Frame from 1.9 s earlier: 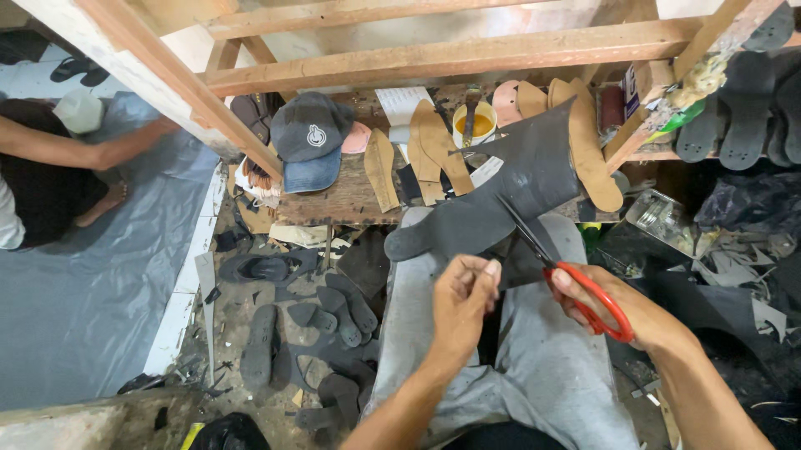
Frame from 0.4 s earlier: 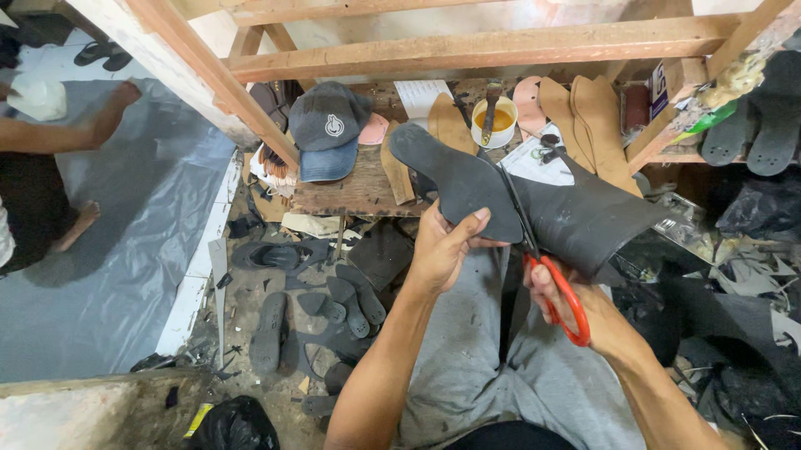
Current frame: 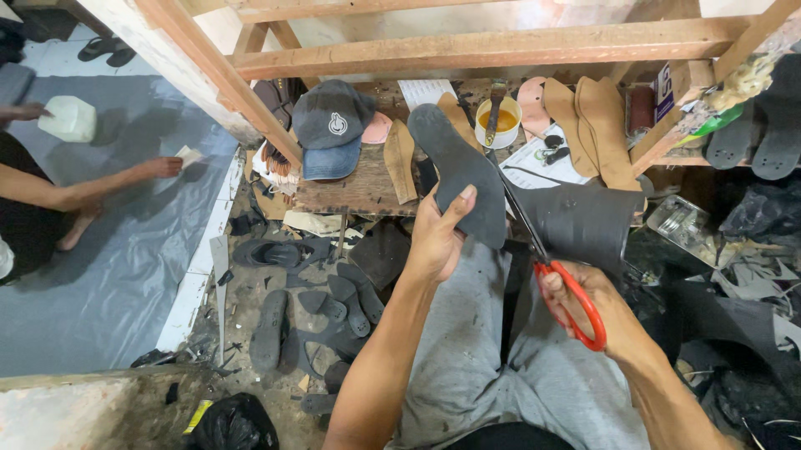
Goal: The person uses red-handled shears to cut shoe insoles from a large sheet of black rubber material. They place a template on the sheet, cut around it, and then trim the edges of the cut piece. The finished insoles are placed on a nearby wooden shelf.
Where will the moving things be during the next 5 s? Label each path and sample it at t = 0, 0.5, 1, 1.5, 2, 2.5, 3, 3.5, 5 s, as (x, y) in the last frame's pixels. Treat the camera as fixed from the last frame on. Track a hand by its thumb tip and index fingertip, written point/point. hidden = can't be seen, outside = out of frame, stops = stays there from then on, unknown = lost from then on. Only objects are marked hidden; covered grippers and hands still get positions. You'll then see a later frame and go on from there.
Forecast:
red-handled shears: (548, 269) (541, 252) (533, 254) (521, 253) (540, 247) (557, 252) (516, 256) (519, 253) (507, 253)
black rubber sheet: (578, 225) (592, 224) (594, 191) (555, 182) (536, 191) stops
black pointed insole: (461, 175) (471, 168) (455, 160) (447, 164) (427, 146) (432, 135) (450, 125) (451, 130) (436, 218)
left hand: (469, 193)/(473, 178) (483, 198)/(486, 181) (466, 197)/(468, 175) (457, 200)/(460, 180) (432, 212)/(418, 190) (412, 186)/(414, 160) (453, 226)/(466, 179) (453, 228)/(467, 183) (429, 199)/(429, 177)
right hand: (548, 271)/(548, 301) (543, 251)/(525, 278) (537, 255)/(528, 287) (521, 257)/(515, 280) (537, 246)/(535, 278) (538, 265)/(543, 280) (497, 282)/(536, 266) (495, 275)/(537, 264) (493, 282)/(519, 262)

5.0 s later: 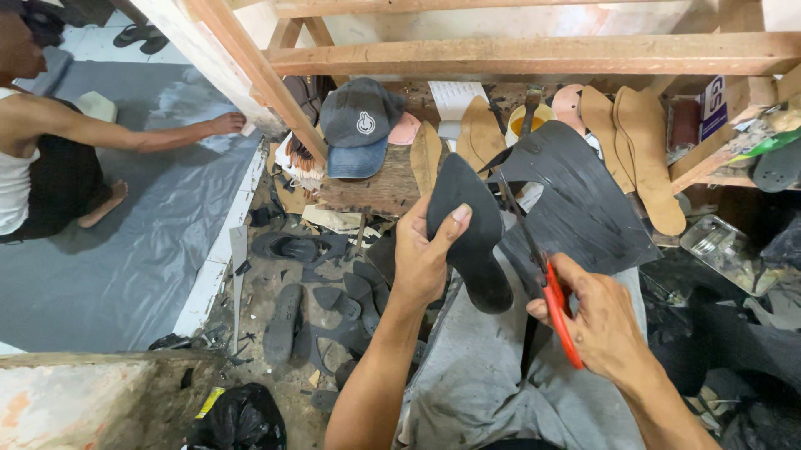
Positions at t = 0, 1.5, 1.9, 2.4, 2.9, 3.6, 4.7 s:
red-handled shears: (546, 275) (642, 25) (661, 13) (685, 22) stops
black pointed insole: (469, 231) (441, 262) (441, 257) (503, 238) (498, 252) (489, 251) (443, 250)
left hand: (464, 212)/(464, 188) (429, 230)/(432, 218) (432, 225)/(436, 212) (511, 249)/(510, 242) (502, 251)/(507, 240) (494, 250)/(498, 243) (464, 278)/(417, 247)
right hand: (525, 301)/(553, 281) (633, 48)/(675, 55) (648, 17)/(684, 5) (514, 183)/(510, 202) (567, 185)/(558, 204) (549, 197)/(514, 205) (512, 231)/(512, 214)

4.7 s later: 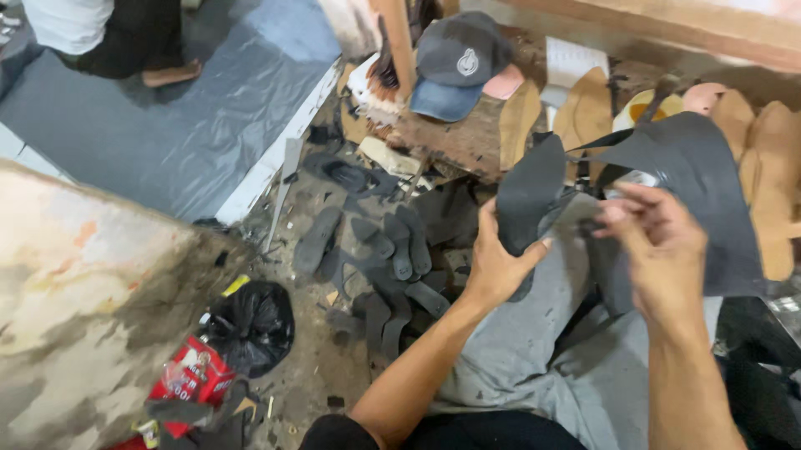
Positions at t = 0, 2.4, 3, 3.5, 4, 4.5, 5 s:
black rubber sheet: (688, 200) (632, 278) (686, 291) (609, 269) (602, 255) (628, 257) (665, 244)
black pointed insole with glue-coated toe: hidden hidden (715, 155) (721, 167) (689, 188) (705, 226) outside
right hand: (618, 210)/(623, 193) (649, 265)/(655, 225) (751, 154)/(732, 148) (756, 166)/(740, 159) (724, 184)/(677, 173) (671, 269)/(678, 201) (756, 240)/(757, 222)

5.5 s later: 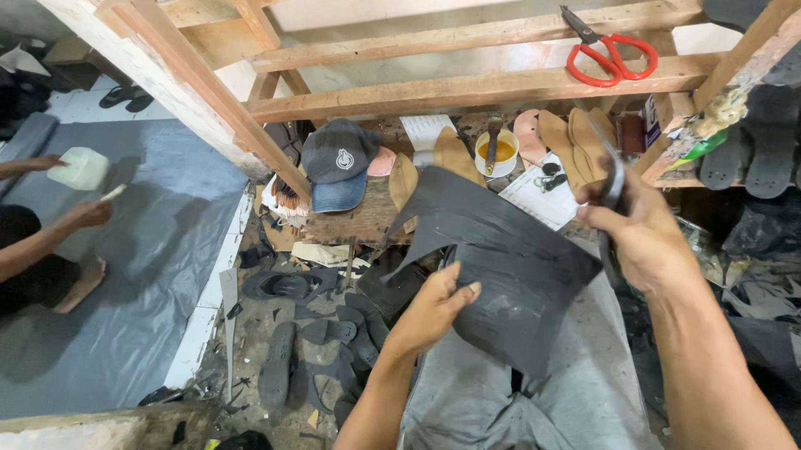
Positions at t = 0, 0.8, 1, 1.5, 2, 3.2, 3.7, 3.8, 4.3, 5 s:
black rubber sheet: (501, 262) (467, 194) (459, 190) (456, 189) (456, 190) (455, 191) (456, 191) (457, 193) (458, 191) (392, 197)
black pointed insole with glue-coated toe: (612, 200) (490, 262) (487, 263) (481, 261) (481, 260) (476, 261) (474, 261) (472, 261) (474, 268) (441, 273)
left hand: (483, 288)/(481, 273) (436, 240)/(443, 224) (434, 237)/(444, 221) (433, 237)/(440, 221) (431, 239)/(431, 225) (429, 236)/(433, 221) (458, 244)/(449, 222) (460, 246)/(449, 222) (457, 242)/(457, 230) (421, 243)/(416, 228)
right hand: (573, 217)/(584, 175) (484, 298)/(507, 274) (478, 299)/(502, 276) (473, 296)/(503, 274) (471, 294)/(499, 272) (466, 293)/(493, 273) (465, 292)/(487, 277) (468, 287)/(483, 273) (482, 270)/(480, 250) (555, 101)/(556, 96)

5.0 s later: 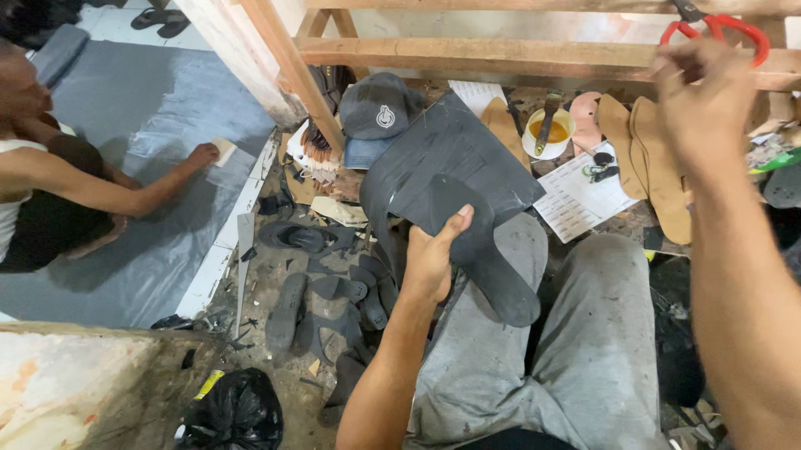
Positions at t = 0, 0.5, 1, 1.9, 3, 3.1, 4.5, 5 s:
red-handled shears: (708, 31) (710, 13) (554, 322) (550, 281) (555, 292) (552, 291) (539, 266) (538, 262)
black rubber sheet: (444, 162) (441, 161) (448, 158) (447, 146) (445, 142) (440, 142) (472, 143) (483, 146)
black pointed insole with glue-coated toe: (482, 250) (488, 245) (510, 240) (477, 237) (464, 230) (458, 227) (474, 230) (478, 237)
left hand: (466, 215)/(462, 200) (446, 202)/(455, 194) (459, 196)/(467, 187) (467, 208)/(465, 201) (460, 205)/(458, 205) (457, 204)/(456, 208) (463, 191)/(463, 177) (475, 198)/(477, 186)
right hand: (645, 81)/(646, 77) (678, 29)/(698, 25) (530, 289)/(529, 298) (546, 286)/(540, 305) (557, 287)/(546, 322) (556, 290)/(548, 321) (529, 266)/(536, 294) (533, 264)/(541, 294)

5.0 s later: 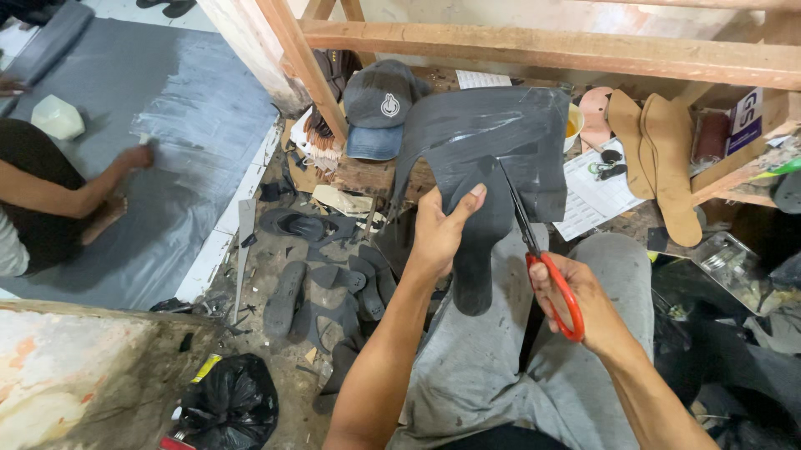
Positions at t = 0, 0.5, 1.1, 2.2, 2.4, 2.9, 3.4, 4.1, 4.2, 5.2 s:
red-handled shears: (539, 259) (545, 279) (554, 256) (575, 306) (575, 304) (564, 292) (565, 287) (567, 282) stops
black rubber sheet: (488, 138) (498, 142) (552, 165) (569, 213) (580, 219) (588, 230) (601, 232) (622, 226) (613, 216) (479, 282)
black pointed insole with glue-coated toe: (479, 231) (473, 226) (490, 250) (482, 236) (478, 214) (490, 198) (498, 193) (500, 179) (499, 174) (509, 181)
left hand: (478, 191)/(481, 179) (481, 201)/(475, 184) (505, 221)/(507, 207) (505, 259)/(510, 252) (499, 230)/(502, 217) (510, 220)/(514, 204) (515, 224)/(517, 204) (510, 220)/(513, 197) (507, 219)/(510, 196) (514, 241)/(519, 212)
right hand: (534, 260)/(541, 291) (555, 270)/(521, 302) (560, 247)/(532, 276) (574, 301)/(569, 334) (570, 304)/(572, 333) (570, 290)/(550, 318) (565, 289)/(555, 317) (563, 287)/(560, 312) (562, 288)/(559, 313) (592, 279)/(551, 309)

